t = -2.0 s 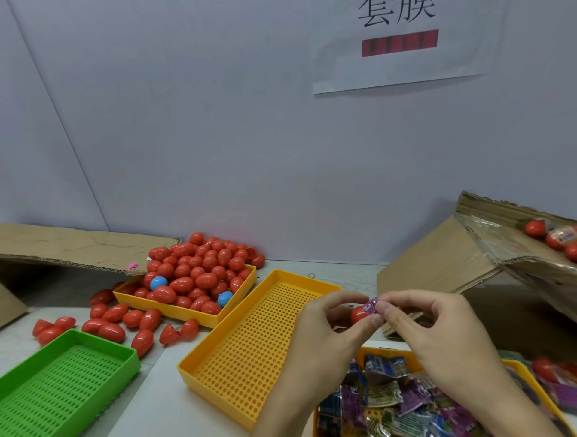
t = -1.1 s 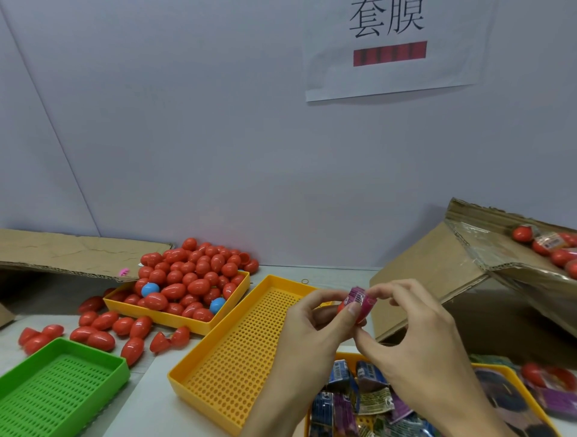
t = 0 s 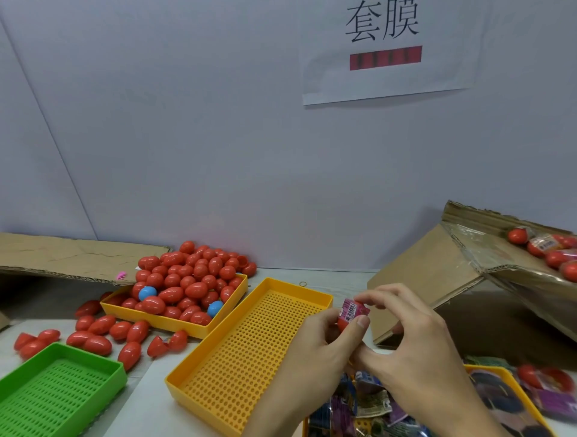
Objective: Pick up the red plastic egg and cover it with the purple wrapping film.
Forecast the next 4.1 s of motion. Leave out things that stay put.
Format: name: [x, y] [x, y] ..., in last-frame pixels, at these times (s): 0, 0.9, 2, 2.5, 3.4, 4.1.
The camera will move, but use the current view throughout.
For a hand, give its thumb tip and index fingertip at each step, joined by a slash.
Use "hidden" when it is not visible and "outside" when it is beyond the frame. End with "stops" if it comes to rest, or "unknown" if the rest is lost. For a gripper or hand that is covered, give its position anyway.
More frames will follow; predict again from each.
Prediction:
red plastic egg: [350, 320] [353, 317] [351, 318] [350, 317] [354, 313] [354, 306]
left hand: [369, 313]/[379, 326] [358, 300]/[373, 316] [342, 299]/[364, 327] [342, 296]/[367, 320] [344, 290]/[378, 318] [337, 289]/[378, 313]
right hand: [343, 340]/[347, 305] [341, 338]/[346, 307] [336, 340]/[342, 303] [338, 339]/[338, 294] [343, 338]/[340, 292] [337, 333]/[344, 285]

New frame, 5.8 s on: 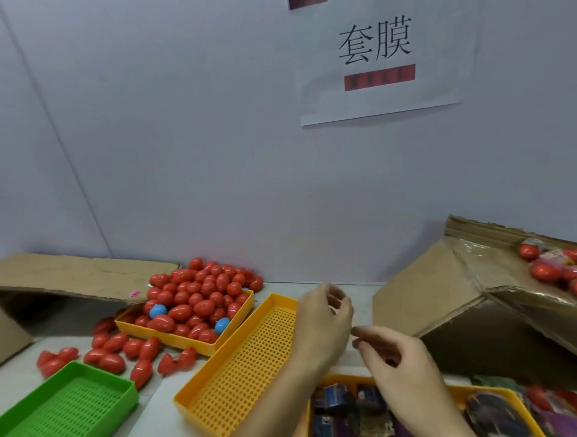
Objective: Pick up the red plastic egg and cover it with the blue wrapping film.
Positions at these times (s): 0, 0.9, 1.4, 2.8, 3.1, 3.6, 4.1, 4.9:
open red plastic egg shell: hidden hidden [270, 271] [360, 312] [340, 336] [308, 330] [50, 383] [40, 416]
left hand: [347, 294]/[350, 297] [253, 275]/[250, 268] [263, 257]/[268, 261] [352, 336]/[346, 309] [360, 344]/[359, 324] [309, 326]/[320, 323] [60, 386]/[75, 374] [134, 345]/[143, 325]
right hand: [355, 344]/[348, 339] [343, 359]/[336, 333] [350, 357]/[342, 355] [376, 320]/[364, 315] [357, 330]/[342, 329] [354, 337]/[335, 337] [347, 346]/[332, 355] [338, 349]/[327, 351]

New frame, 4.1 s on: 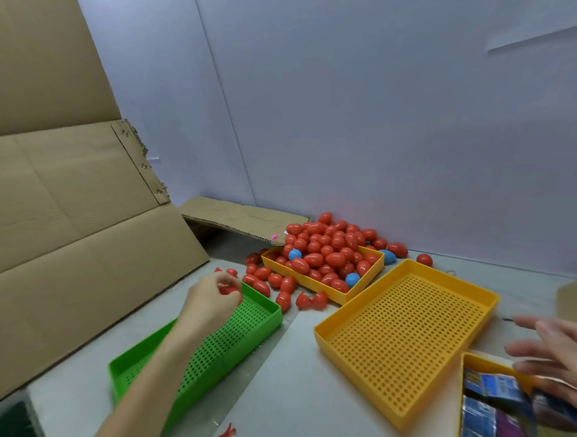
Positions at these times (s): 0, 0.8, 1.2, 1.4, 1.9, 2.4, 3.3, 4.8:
open red plastic egg shell: [228, 289] [223, 310] stops
red plastic egg: [425, 260] [425, 260] [425, 260] [443, 258] [501, 237] [576, 320] [566, 317] [567, 308]
left hand: [236, 293]/[245, 287] [283, 276]/[288, 262] [424, 245]/[420, 242] [433, 255]/[417, 245] [489, 247]/[487, 249] [571, 327]/[547, 298] [547, 322]/[565, 300] [540, 297]/[535, 287]
right hand: [527, 337]/[502, 341] [519, 336]/[499, 334] [507, 337]/[494, 339] [514, 339]/[502, 342] [520, 328]/[504, 325] outside/[544, 305] outside/[560, 306] outside/[569, 301]

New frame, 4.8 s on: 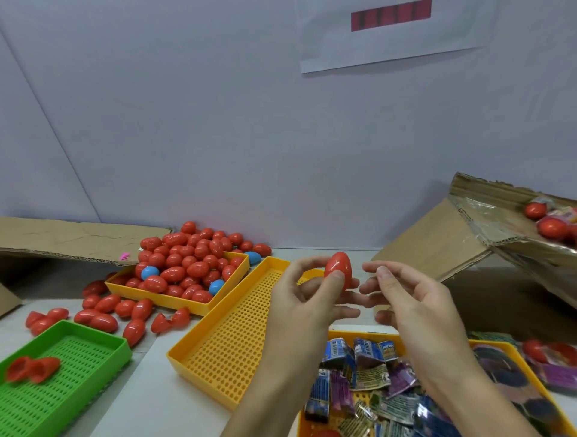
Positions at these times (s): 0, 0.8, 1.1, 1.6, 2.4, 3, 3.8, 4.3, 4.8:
red plastic egg: [338, 271] [309, 272] [309, 272] [308, 283] [313, 300] [319, 301] [328, 310] [323, 302] [311, 292]
blue wrapping film: hidden hidden hidden [371, 292] [354, 284] [359, 281] [353, 296] [365, 295] [356, 294]
left hand: [341, 268]/[339, 260] [310, 271]/[335, 264] [309, 271]/[332, 265] [312, 278]/[326, 276] [349, 284]/[353, 290] [371, 291]/[366, 293] [355, 298]/[348, 288] [373, 297]/[358, 300] [361, 286]/[353, 292]
right hand: [379, 268]/[361, 267] [316, 387]/[347, 360] [339, 353]/[352, 351] [376, 292]/[375, 312] [362, 288]/[357, 297] [373, 295]/[354, 290] [357, 299]/[357, 277] [363, 291]/[368, 277] [359, 289]/[365, 278]

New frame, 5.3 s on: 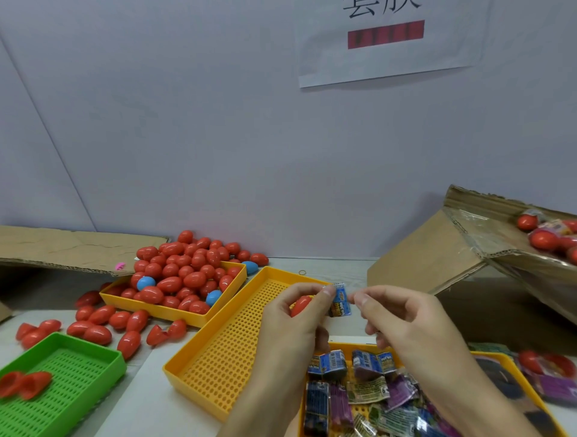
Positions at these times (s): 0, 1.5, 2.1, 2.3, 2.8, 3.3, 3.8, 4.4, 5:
red plastic egg: [301, 306] [310, 309] [307, 306] [296, 302] [337, 296] [344, 299] stops
blue wrapping film: [339, 301] [347, 308] [349, 307] [366, 299] [365, 297] [367, 293] [363, 294] stops
left hand: [337, 288]/[339, 294] [346, 286]/[351, 300] [341, 281]/[347, 311] [320, 270]/[326, 308] [350, 288]/[347, 287] [341, 283]/[351, 286] [345, 288]/[361, 290] [356, 301]/[350, 285] [355, 294]/[356, 283]
right hand: [363, 293]/[346, 288] [349, 298]/[347, 300] [356, 295]/[355, 296] [371, 288]/[369, 291] [367, 287]/[365, 285] [372, 288]/[365, 285] [367, 294]/[361, 285] [374, 291]/[365, 288] [361, 301]/[357, 294]

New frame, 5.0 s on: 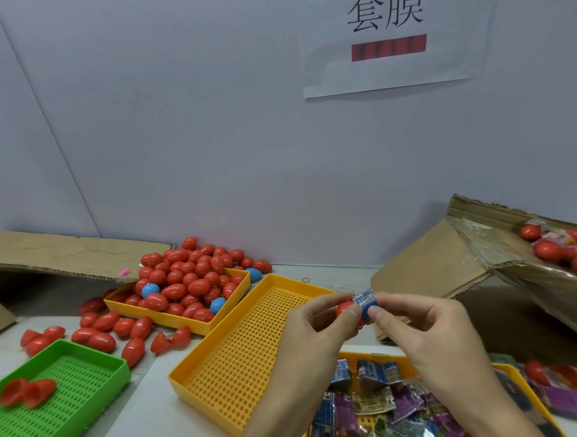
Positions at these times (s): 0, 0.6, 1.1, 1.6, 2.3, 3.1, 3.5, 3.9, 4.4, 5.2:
blue wrapping film: [365, 304] [365, 305] [362, 306] [357, 297] [352, 295] [355, 298] [346, 302] stops
left hand: [361, 303]/[362, 292] [369, 306]/[361, 294] [373, 315]/[356, 286] [366, 304]/[360, 291] [355, 299]/[350, 290] [340, 288]/[365, 302] [353, 291]/[365, 319] [341, 286]/[368, 302] [340, 288]/[368, 312] [337, 288]/[364, 298]
right hand: [367, 310]/[363, 304] [369, 301]/[367, 298] [367, 305]/[364, 305] [358, 312]/[361, 287] [339, 328]/[356, 298] [339, 332]/[354, 294] [337, 338]/[340, 297] [338, 334]/[343, 291] [338, 330]/[341, 292] [343, 326]/[349, 287]

